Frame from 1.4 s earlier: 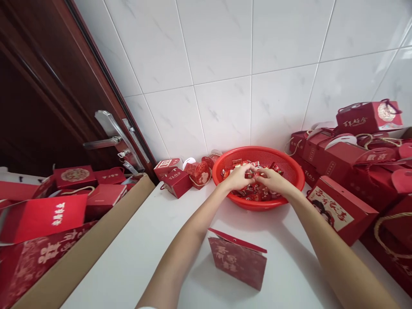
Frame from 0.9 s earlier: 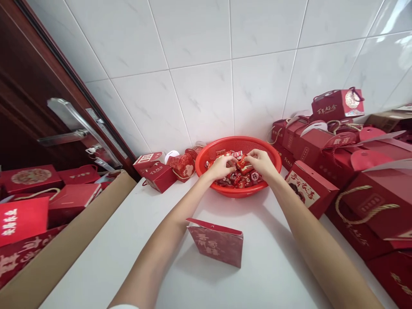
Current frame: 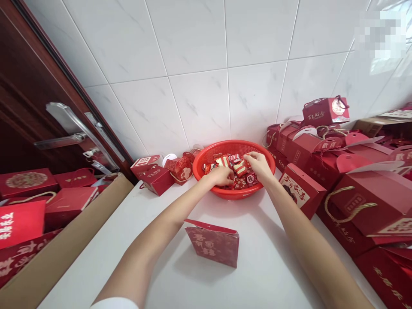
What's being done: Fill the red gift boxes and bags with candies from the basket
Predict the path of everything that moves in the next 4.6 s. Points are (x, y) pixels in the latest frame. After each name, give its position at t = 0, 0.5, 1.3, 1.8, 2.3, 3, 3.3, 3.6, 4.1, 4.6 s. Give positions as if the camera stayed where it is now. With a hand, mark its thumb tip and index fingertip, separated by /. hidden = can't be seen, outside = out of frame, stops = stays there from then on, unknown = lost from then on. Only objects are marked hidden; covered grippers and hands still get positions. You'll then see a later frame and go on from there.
small red and white candy packet: hidden hidden hidden (235, 160) (232, 163) (241, 157) (247, 155) (249, 156) (252, 154) (253, 154)
left hand: (232, 182)/(230, 182) (221, 188)/(223, 184) (229, 183)/(231, 184) (225, 165)/(230, 158) (228, 166)/(232, 162) (210, 162)/(214, 163) (213, 170)/(217, 166) (216, 171)/(220, 168) (243, 180)/(250, 176) (245, 185)/(257, 177)
right hand: (243, 157)/(244, 159) (242, 160)/(243, 159) (239, 162)/(242, 160) (239, 161)/(240, 160) (233, 164)/(234, 160) (239, 157)/(246, 156) (247, 151)/(251, 152) (248, 150)/(253, 151) (251, 149)/(257, 150) (252, 149)/(256, 150)

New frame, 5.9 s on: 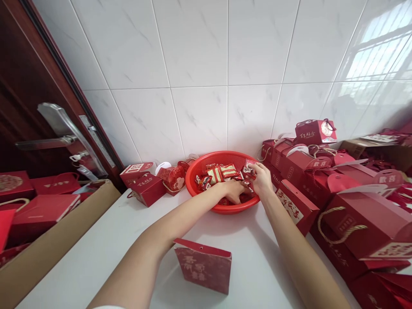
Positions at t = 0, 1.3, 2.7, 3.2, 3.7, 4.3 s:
large red snack packet: hidden hidden hidden hidden (235, 176) (226, 172)

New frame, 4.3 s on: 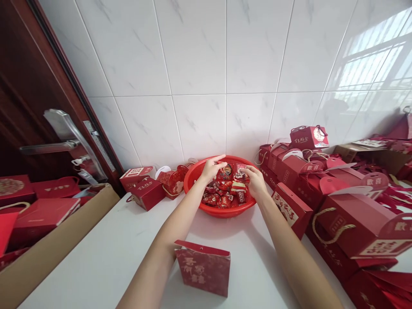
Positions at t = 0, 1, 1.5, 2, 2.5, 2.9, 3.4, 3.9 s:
red floral paper gift bag: (203, 270) (203, 270) (203, 270) (203, 270) (203, 270) (203, 270) (203, 270) (215, 249)
small red and white candy packet: (241, 170) (227, 166) (219, 175) (208, 181) (206, 179) (209, 180) (215, 180) (223, 185)
large red snack packet: (225, 176) (204, 183) (197, 196) (192, 210) (193, 206) (195, 208) (166, 221) (175, 241)
left hand: (229, 163)/(228, 156) (203, 169)/(200, 167) (195, 174)/(194, 173) (204, 175)/(204, 178) (203, 174)/(202, 180) (204, 176)/(205, 182) (200, 206)/(200, 197) (204, 222)/(211, 226)
right hand: (240, 169)/(243, 168) (228, 167)/(231, 165) (220, 174)/(225, 171) (214, 175)/(210, 174) (206, 185)/(206, 176) (203, 187)/(204, 178) (211, 185)/(210, 177) (222, 189)/(223, 187)

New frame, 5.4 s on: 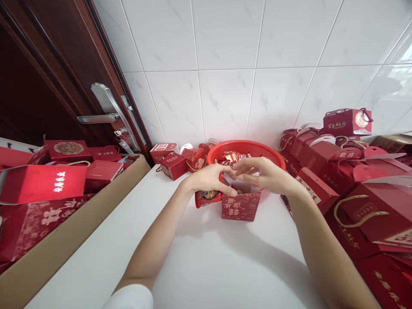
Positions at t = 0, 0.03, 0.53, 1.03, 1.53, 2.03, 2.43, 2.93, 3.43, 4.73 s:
small red wrapped candy: hidden hidden hidden hidden hidden hidden hidden (245, 174) (251, 159) hidden
left hand: (238, 196)/(236, 180) (238, 196)/(236, 181) (235, 200)/(234, 188) (235, 201)/(232, 192) (235, 200)/(232, 191) (236, 198)/(232, 190) (237, 197)/(234, 190) (236, 197)/(234, 190) (238, 197)/(237, 187) (238, 194)/(242, 181)
right hand: (238, 176)/(233, 175) (238, 175)/(233, 174) (260, 152)/(258, 153) (249, 185)/(247, 179) (243, 174)/(242, 171) (249, 158)/(253, 155) (250, 161)/(255, 157) (251, 183)/(240, 176) (246, 163)/(251, 159) (242, 191)/(237, 189)

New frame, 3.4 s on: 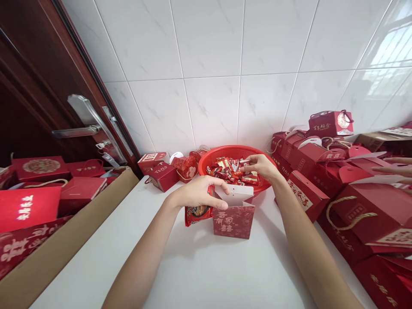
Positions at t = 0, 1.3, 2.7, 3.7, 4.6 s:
red floral paper gift bag: (233, 215) (232, 218) (235, 225) (240, 234) (236, 229)
large red snack packet: (198, 212) (197, 214) (237, 197) (239, 221) hidden
left hand: (229, 209)/(229, 198) (229, 207)/(233, 191) (230, 237)/(242, 191) (232, 236)/(243, 203) (234, 219)/(247, 211)
right hand: (237, 171)/(242, 166) (232, 202)/(228, 200) (247, 197)/(241, 192) (251, 217)/(255, 224) unknown

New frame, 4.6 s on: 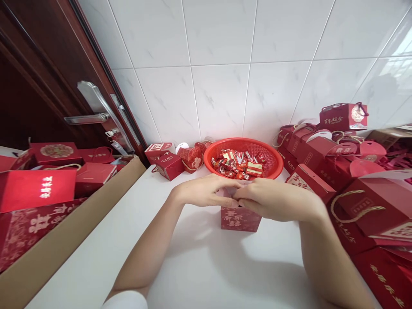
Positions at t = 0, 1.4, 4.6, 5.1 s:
red floral paper gift bag: (241, 215) (231, 179) hidden hidden
small red gift box with gold lettering: (37, 189) (37, 189) (31, 186) (218, 208)
left hand: (239, 205)/(251, 199) (221, 151)/(221, 153) (76, 169)/(39, 157) (221, 226)/(225, 178)

